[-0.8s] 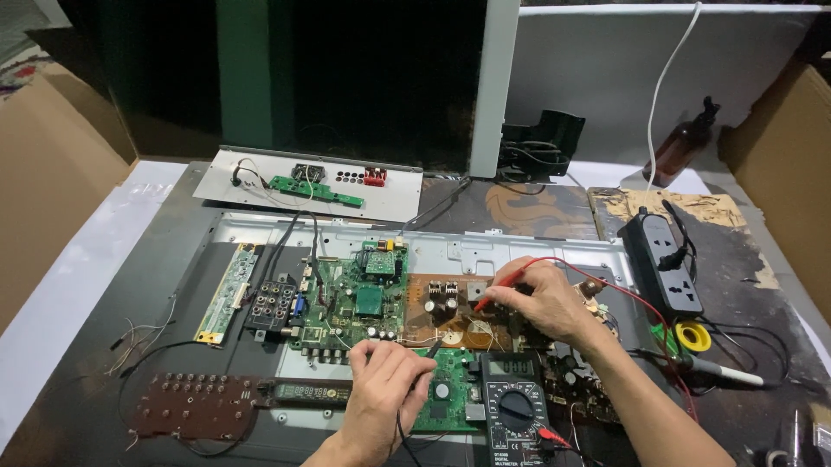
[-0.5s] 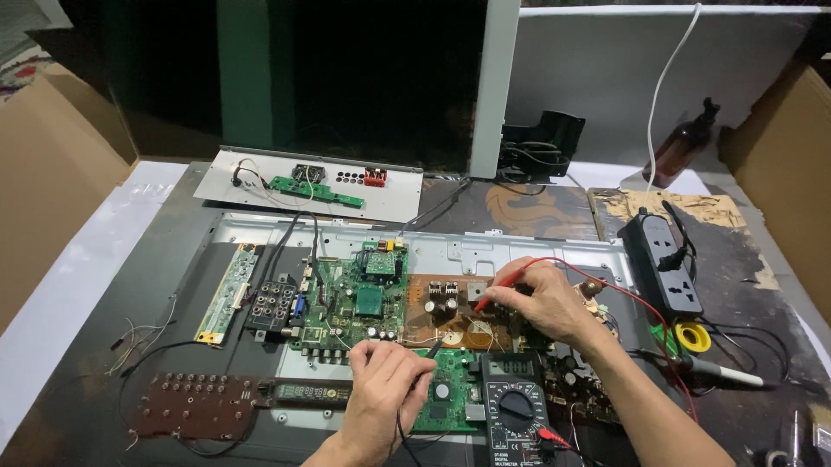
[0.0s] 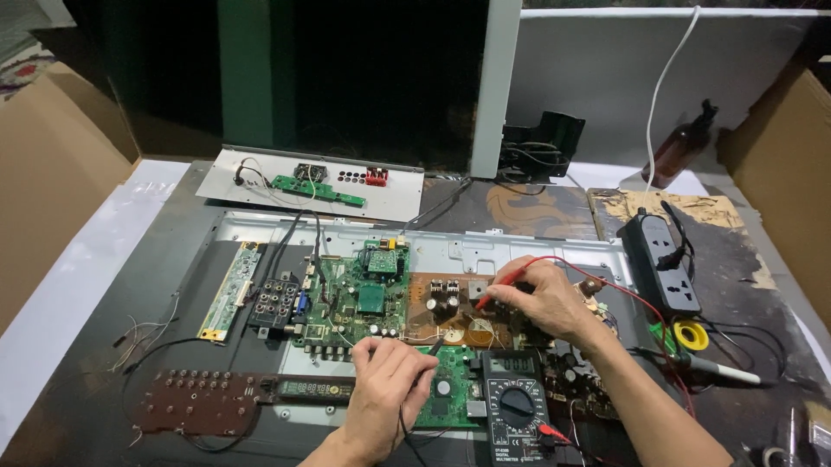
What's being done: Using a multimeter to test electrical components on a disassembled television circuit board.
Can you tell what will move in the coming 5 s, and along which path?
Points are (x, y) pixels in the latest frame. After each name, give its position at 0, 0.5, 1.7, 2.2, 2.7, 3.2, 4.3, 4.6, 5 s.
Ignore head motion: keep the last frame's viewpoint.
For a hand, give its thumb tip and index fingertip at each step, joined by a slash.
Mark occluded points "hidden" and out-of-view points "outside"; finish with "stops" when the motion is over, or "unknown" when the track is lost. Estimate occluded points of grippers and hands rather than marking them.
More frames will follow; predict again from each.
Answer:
red multimeter probe: (501, 285) (526, 359) (454, 355) (449, 360) (449, 356) (451, 351) stops
black multimeter probe: (432, 350) (422, 348) (407, 359) stops
left hand: (433, 369)/(434, 368) (427, 363)/(428, 364) (415, 356)/(421, 350) (417, 356)/(422, 351) (414, 355)/(422, 347) (412, 356)/(420, 346) (413, 353)/(422, 337) stops
right hand: (489, 290)/(492, 297) (498, 365)/(478, 347) (431, 394)/(440, 359) (424, 393)/(435, 369) (432, 400)/(436, 362) (432, 392)/(439, 357) (437, 377)/(443, 351) stops

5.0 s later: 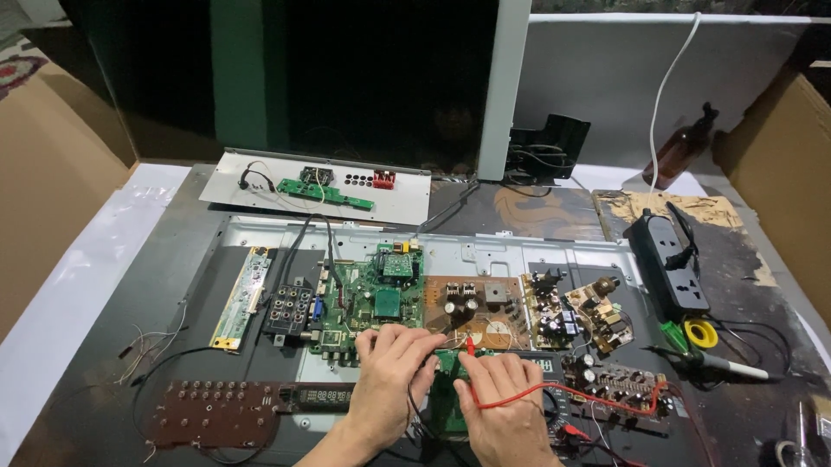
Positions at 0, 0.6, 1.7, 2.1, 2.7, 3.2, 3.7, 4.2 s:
red multimeter probe: (471, 348) (469, 350) (457, 365) (457, 363) (453, 364) (452, 362) (456, 366) (460, 361)
left hand: (435, 358)/(444, 340) (434, 358)/(440, 342) (432, 357)/(439, 347) (432, 356)/(439, 347) (431, 355)/(437, 348) (430, 358)/(436, 353) stops
right hand: (456, 380)/(461, 354) (452, 386)/(460, 357) (438, 403)/(446, 373) (440, 402)/(447, 369) (439, 403)/(443, 373) (439, 403)/(444, 372) (441, 402)/(446, 374) (445, 397)/(450, 368)

